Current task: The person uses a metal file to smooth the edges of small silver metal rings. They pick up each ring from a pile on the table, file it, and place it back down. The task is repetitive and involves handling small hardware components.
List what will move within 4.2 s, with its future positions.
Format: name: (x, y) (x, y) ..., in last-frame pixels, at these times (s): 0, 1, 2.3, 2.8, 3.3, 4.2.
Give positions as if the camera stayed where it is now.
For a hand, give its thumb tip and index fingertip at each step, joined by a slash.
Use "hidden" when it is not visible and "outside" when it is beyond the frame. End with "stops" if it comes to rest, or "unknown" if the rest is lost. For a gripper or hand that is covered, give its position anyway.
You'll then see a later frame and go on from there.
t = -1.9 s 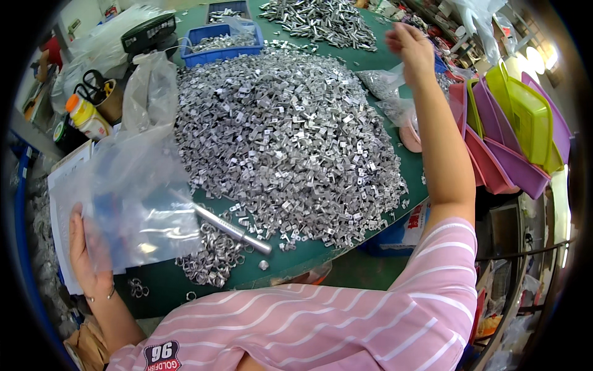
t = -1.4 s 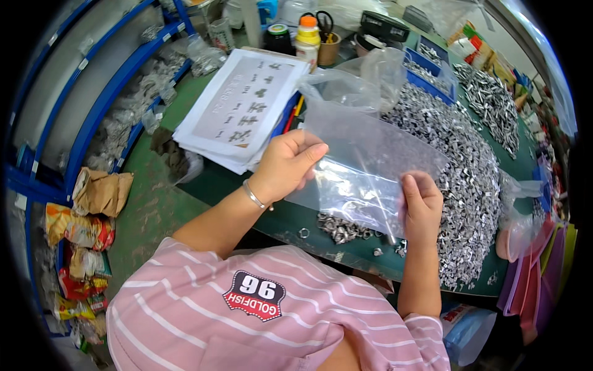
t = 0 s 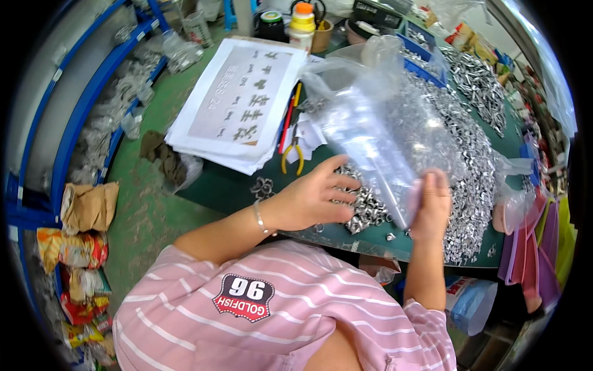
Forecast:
tapered metal ring-sizing rod: hidden (380, 170) (373, 206) (345, 210) (338, 216) (379, 217)
silver ring: hidden (335, 161) (331, 172) (330, 171) (336, 205) hidden
left hand: (349, 202)/(352, 160) (333, 163)/(328, 160) (317, 169)/(331, 169) (320, 168)/(328, 163) (333, 206)/(337, 199) (329, 192)/(331, 186)
right hand: (430, 173)/(427, 172) (399, 199)/(403, 191) (363, 243)/(362, 235) (357, 243)/(354, 240) (359, 244)/(345, 248) (386, 247)/(378, 249)

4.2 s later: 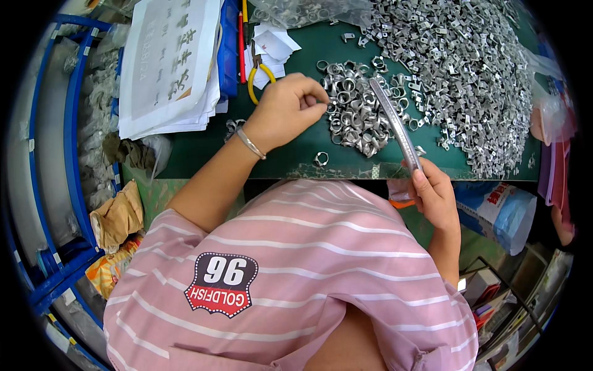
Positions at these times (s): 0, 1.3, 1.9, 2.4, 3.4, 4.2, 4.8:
tapered metal ring-sizing rod: (398, 128) (349, 151) (404, 133) (388, 135) (362, 140) (353, 148) (399, 126)
silver ring: (331, 105) (338, 141) hidden hidden hidden hidden hidden
silver ring: hidden hidden (334, 111) (330, 108) (320, 98) (344, 136) hidden
left hand: (322, 109)/(322, 100) (335, 160)/(341, 136) (299, 68)/(302, 74) (324, 116)/(321, 108) (303, 95)/(317, 89) (342, 151)/(343, 129) (327, 86)/(318, 84)
right hand: (415, 171)/(405, 171) (384, 187)/(373, 180) (423, 175)/(412, 169) (408, 176)/(398, 171) (391, 182)/(385, 169) (385, 185)/(376, 182) (419, 170)/(403, 166)

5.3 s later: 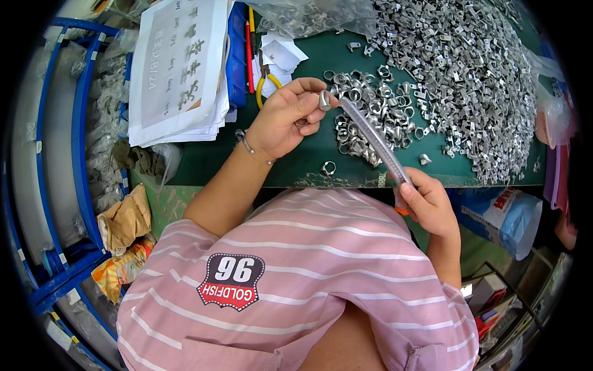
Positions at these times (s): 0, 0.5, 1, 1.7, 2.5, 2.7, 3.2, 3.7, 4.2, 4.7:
tapered metal ring-sizing rod: (376, 141) (361, 144) (373, 141) (397, 132) (377, 140) (373, 143) (358, 149) (408, 135) (403, 137) (378, 145)
silver ring: (324, 100) (351, 134) (309, 80) hidden hidden hidden hidden hidden hidden hidden
silver ring: hidden hidden hidden (343, 99) (332, 98) (336, 100) (349, 140) (297, 85) hidden hidden
left hand: (311, 93)/(324, 89) (340, 133)/(347, 101) (306, 90)/(314, 79) (333, 100)/(339, 95) (316, 92)/(328, 91) (323, 100)/(332, 93) (350, 155)/(350, 133) (303, 81)/(311, 75) (338, 119)/(339, 111) (325, 100)/(343, 97)
right hand: (403, 185)/(392, 178) (389, 185)/(383, 176) (402, 183)/(391, 181) (414, 178)/(399, 172) (399, 185)/(389, 178) (395, 186)/(387, 177) (387, 190)/(379, 186) (425, 180)/(413, 178) (422, 181)/(409, 174) (403, 187)/(394, 179)

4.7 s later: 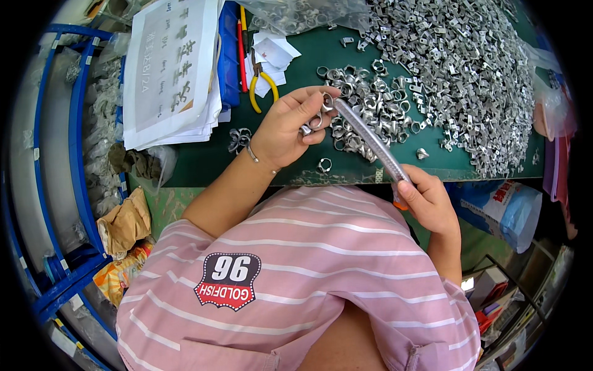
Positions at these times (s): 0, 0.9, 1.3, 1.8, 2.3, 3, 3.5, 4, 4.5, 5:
tapered metal ring-sizing rod: (374, 140) (360, 158) (382, 129) (413, 131) (414, 130) (396, 134) (362, 151) (357, 151) (360, 155) (399, 133)
silver ring: (327, 101) (351, 149) hidden hidden hidden hidden hidden hidden hidden hidden
silver ring: hidden hidden hidden (298, 152) (302, 129) hidden hidden hidden hidden hidden
silver ring: hidden hidden hidden hidden (334, 118) (334, 123) (327, 114) (341, 135) (333, 131) hidden
left hand: (318, 97)/(337, 92) (350, 168)/(353, 142) (366, 90)/(362, 89) outside (303, 136)/(307, 125) (328, 119)/(333, 114) (323, 119)/(332, 92) (338, 146)/(342, 124) (328, 134)/(334, 124) (332, 112)/(335, 107)
right hand: (400, 183)/(391, 175) (394, 192)/(383, 183) (407, 180)/(392, 172) (429, 175)/(411, 168) (428, 172)/(408, 165) (411, 178)/(394, 173) (388, 189)/(381, 184) (386, 190)/(377, 185) (394, 192)/(384, 182) (419, 176)/(407, 168)

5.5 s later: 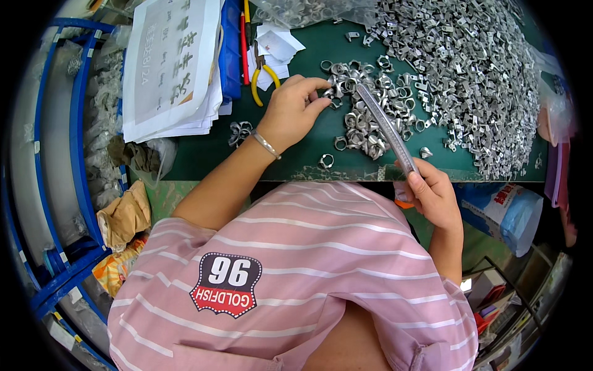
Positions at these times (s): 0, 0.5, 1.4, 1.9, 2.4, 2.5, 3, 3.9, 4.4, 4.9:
tapered metal ring-sizing rod: (388, 129) (383, 135) (364, 141) (360, 141) (399, 125) (393, 128) (367, 141) (395, 136) (396, 134) (393, 132)
silver ring: (329, 93) (323, 89) (338, 114) (347, 126) hidden hidden hidden hidden hidden hidden
silver ring: hidden hidden hidden hidden (337, 99) (339, 99) (350, 122) (302, 74) hidden hidden
silver ring: (340, 143) (340, 143) (340, 143) (340, 143) (340, 143) (340, 143) (340, 143) (340, 143) (339, 126) (339, 110)
left hand: (328, 100)/(324, 91) (308, 82)/(322, 89) (340, 124)/(342, 109) (340, 127)/(339, 115) (335, 110)/(333, 102) (333, 107)/(333, 97) (340, 127)/(338, 92) (302, 79)/(312, 74) (333, 128)/(332, 123) (333, 116)/(336, 100)
right hand: (411, 172)/(398, 163) (407, 175)/(393, 165) (392, 183)/(382, 175) (394, 183)/(383, 178) (418, 171)/(404, 160) (414, 172)/(399, 162) (396, 182)/(388, 174) (415, 180)/(406, 169) stops

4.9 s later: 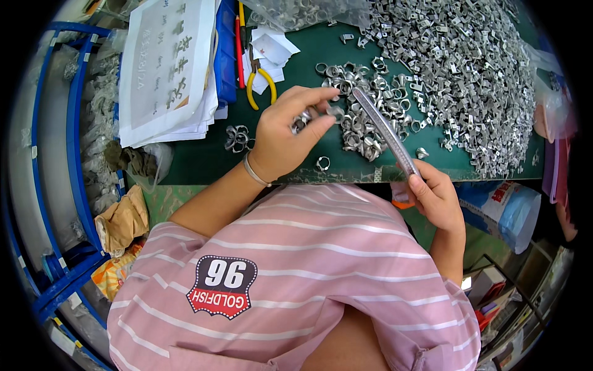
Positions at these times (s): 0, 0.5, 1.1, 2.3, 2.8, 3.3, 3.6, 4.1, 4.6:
tapered metal ring-sizing rod: (388, 133) (367, 139) (359, 138) (406, 120) (389, 125) (370, 132) (359, 139) (363, 138) (387, 130)
silver ring: (335, 112) (323, 98) (346, 123) hidden hidden hidden hidden hidden hidden
silver ring: hidden hidden hidden hidden (330, 85) (328, 85) (345, 120) (358, 127) hidden
left hand: (328, 118)/(331, 102) (309, 93)/(314, 92) (344, 136)/(342, 115) (337, 61)/(337, 54) (324, 88)/(323, 81) (329, 99)/(331, 75) (340, 133)/(340, 102) (352, 128)/(350, 108) (320, 74)/(302, 77)
right hand: (410, 177)/(400, 168) (399, 180)/(388, 170) (392, 180)/(380, 178) (423, 170)/(407, 163) (411, 170)/(395, 163) (396, 179)/(386, 168) (389, 183)/(377, 172) (395, 182)/(381, 173) (409, 173)/(396, 163)

